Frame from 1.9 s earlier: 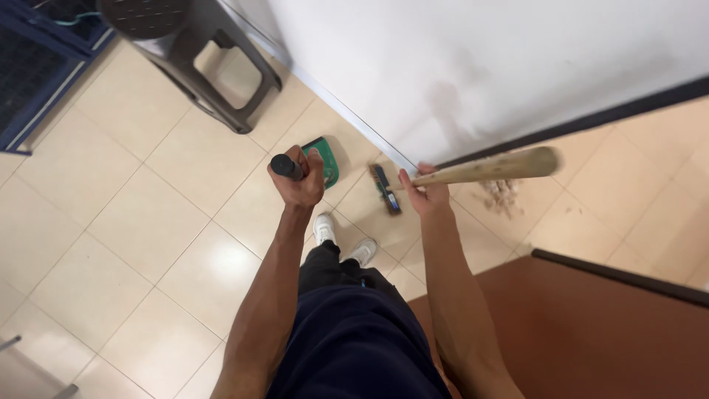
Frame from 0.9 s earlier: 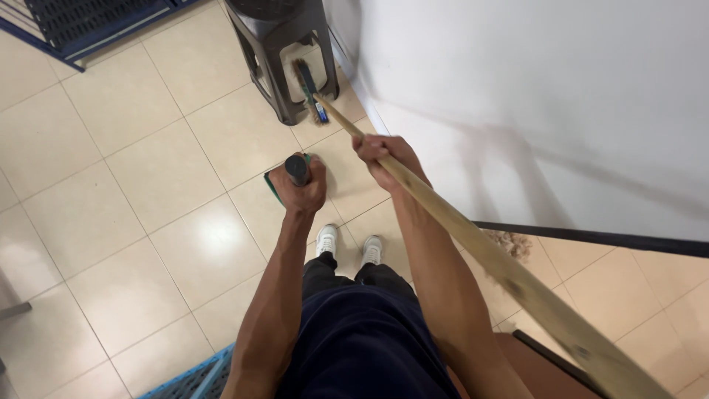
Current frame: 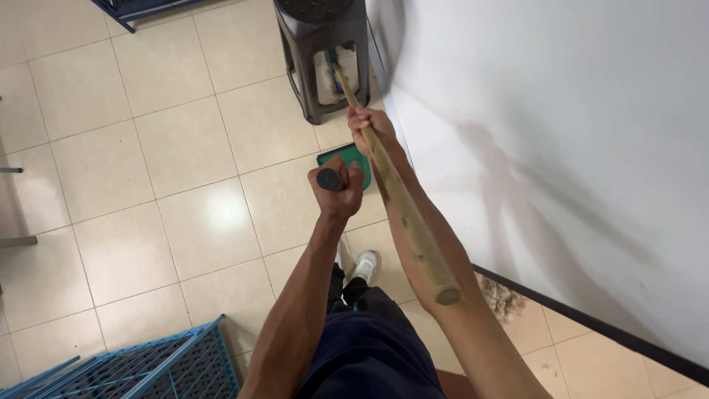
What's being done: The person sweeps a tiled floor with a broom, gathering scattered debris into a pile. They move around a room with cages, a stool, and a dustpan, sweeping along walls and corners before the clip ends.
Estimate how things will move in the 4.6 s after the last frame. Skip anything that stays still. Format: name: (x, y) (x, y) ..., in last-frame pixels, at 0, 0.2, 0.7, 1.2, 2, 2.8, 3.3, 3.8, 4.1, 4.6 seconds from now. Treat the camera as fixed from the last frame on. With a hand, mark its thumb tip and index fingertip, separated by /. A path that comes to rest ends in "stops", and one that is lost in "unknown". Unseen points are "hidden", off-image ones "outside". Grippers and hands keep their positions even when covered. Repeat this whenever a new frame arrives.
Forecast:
wooden-handled broom: (379, 155) (382, 163) (400, 170) (417, 209) (409, 248) (361, 250) (417, 303) (453, 365) outside outside
green long-handled dustpan: (342, 166) (340, 165) (352, 192) (351, 229) (289, 250) (282, 260) (338, 289) (410, 346) (447, 388) outside
left hand: (354, 163)/(344, 186) (354, 165)/(345, 188) (360, 183)/(352, 208) (369, 213)/(361, 241) (294, 229)/(289, 252) (288, 263)/(258, 273) (351, 303)/(318, 302) (435, 350)/(405, 345) (486, 383)/(455, 378) outside
right hand: (355, 108)/(360, 112) (364, 117)/(372, 121) (378, 133)/(387, 137) (389, 178)/(390, 191) (375, 223)/(369, 225) (347, 217)/(336, 215) (399, 264)/(400, 265) (440, 320)/(441, 320) (459, 359)/(462, 359) outside

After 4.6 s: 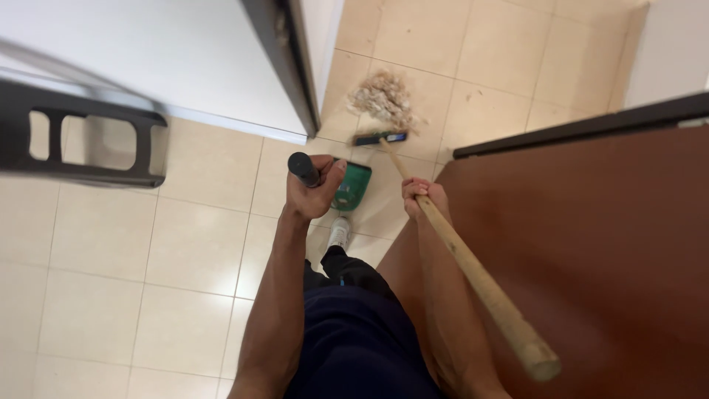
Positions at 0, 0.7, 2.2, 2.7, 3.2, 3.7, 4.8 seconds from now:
wooden-handled broom: (432, 214) (390, 274) (446, 129) outside outside outside outside
green long-handled dustpan: (343, 184) (328, 175) (373, 94) (410, 30) outside outside outside
left hand: (343, 160)/(321, 190) (355, 174)/(324, 192) (426, 50)/(402, 80) outside outside outside outside
right hand: (413, 182)/(414, 181) (390, 233)/(387, 233) (434, 90)/(435, 94) outside outside outside outside

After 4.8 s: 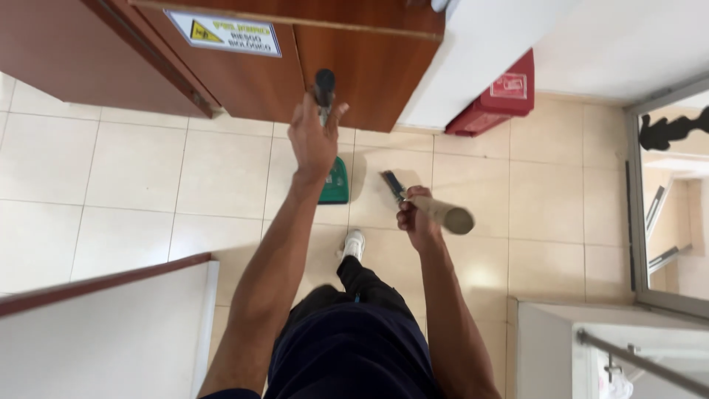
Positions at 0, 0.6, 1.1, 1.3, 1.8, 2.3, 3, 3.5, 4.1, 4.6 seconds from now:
wooden-handled broom: (427, 205) (455, 134) (478, 155) (469, 171) (525, 164) (607, 198) (648, 122) (657, 133) outside (627, 177)
green long-handled dustpan: (331, 175) (331, 131) (333, 129) (335, 142) stops
left hand: (347, 104)/(325, 95) (355, 21)/(336, 5) (343, 47)/(310, 35) (355, 103)/(331, 80) (448, 168)/(459, 151) (549, 187)/(543, 188) (601, 135)/(607, 132) (603, 151)/(599, 148) (658, 168)/(644, 166) (572, 191)/(576, 187)
right hand: (413, 189)/(410, 193) (436, 136)/(436, 129) (455, 133)/(449, 142) (452, 138)/(449, 143) (486, 142)/(483, 150) (656, 136)/(628, 157) outside/(695, 117) outside outside outside/(703, 161)

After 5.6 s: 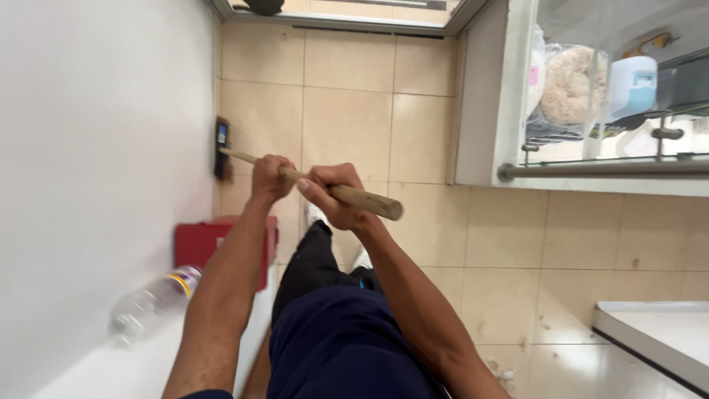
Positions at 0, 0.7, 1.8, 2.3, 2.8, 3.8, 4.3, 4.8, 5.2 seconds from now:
wooden-handled broom: (294, 175) (361, 113) (402, 35) (301, 9) (423, 51) (463, 118) (473, 211) (497, 307) (453, 294)
left hand: (297, 165)/(297, 171) (386, 131)/(373, 142) (412, 67)/(403, 81) (305, 46)/(299, 49) (408, 85)/(399, 86) (438, 133)/(438, 123) (433, 219)/(431, 211) (459, 306)/(450, 294) (422, 266)/(413, 263)
right hand: (300, 180)/(329, 202) (338, 64)/(363, 121) outside outside outside/(463, 43) (504, 114)/(488, 134) (536, 219)/(506, 241) (542, 306)/(521, 344) (529, 359)/(497, 363)

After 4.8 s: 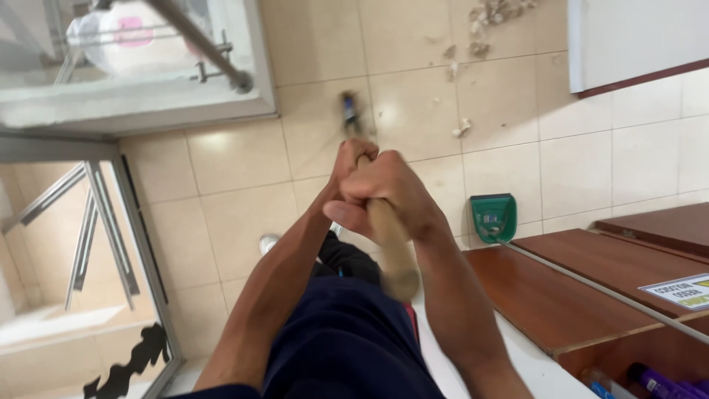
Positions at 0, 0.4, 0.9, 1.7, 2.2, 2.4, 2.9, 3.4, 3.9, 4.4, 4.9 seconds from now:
wooden-handled broom: (364, 163) (368, 182) (428, 138) (446, 48) outside outside outside outside outside outside outside
left hand: (383, 160)/(371, 173) (355, 182)/(353, 193) (440, 133)/(426, 150) (434, 70)/(427, 79) (492, 9)/(469, 24) (441, 28)/(432, 40) outside outside outside outside outside
right hand: (329, 199)/(376, 212) (404, 153)/(415, 182) (412, 144)/(438, 179) outside/(503, 20) outside outside outside outside outside outside outside

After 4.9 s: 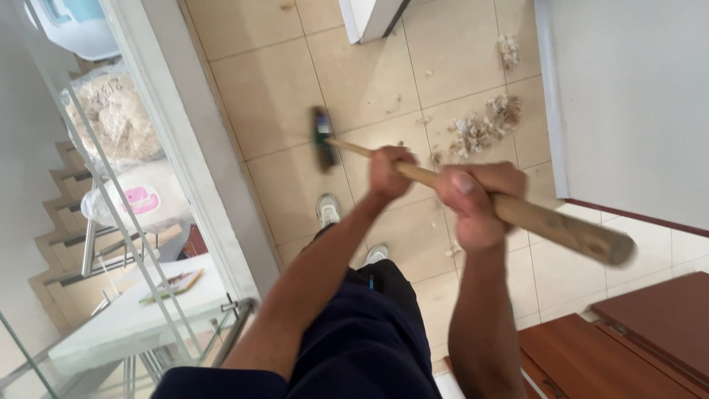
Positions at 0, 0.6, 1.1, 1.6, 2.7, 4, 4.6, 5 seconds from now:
wooden-handled broom: (421, 175) (405, 115) (444, 85) (451, 31) outside outside outside outside
left hand: (416, 162)/(412, 168) (395, 107)/(380, 123) (439, 93)/(418, 104) (437, 51)/(418, 67) outside outside outside outside
right hand: (447, 171)/(458, 215) (455, 99)/(465, 136) (483, 37)/(496, 91) outside/(537, 4) outside unknown

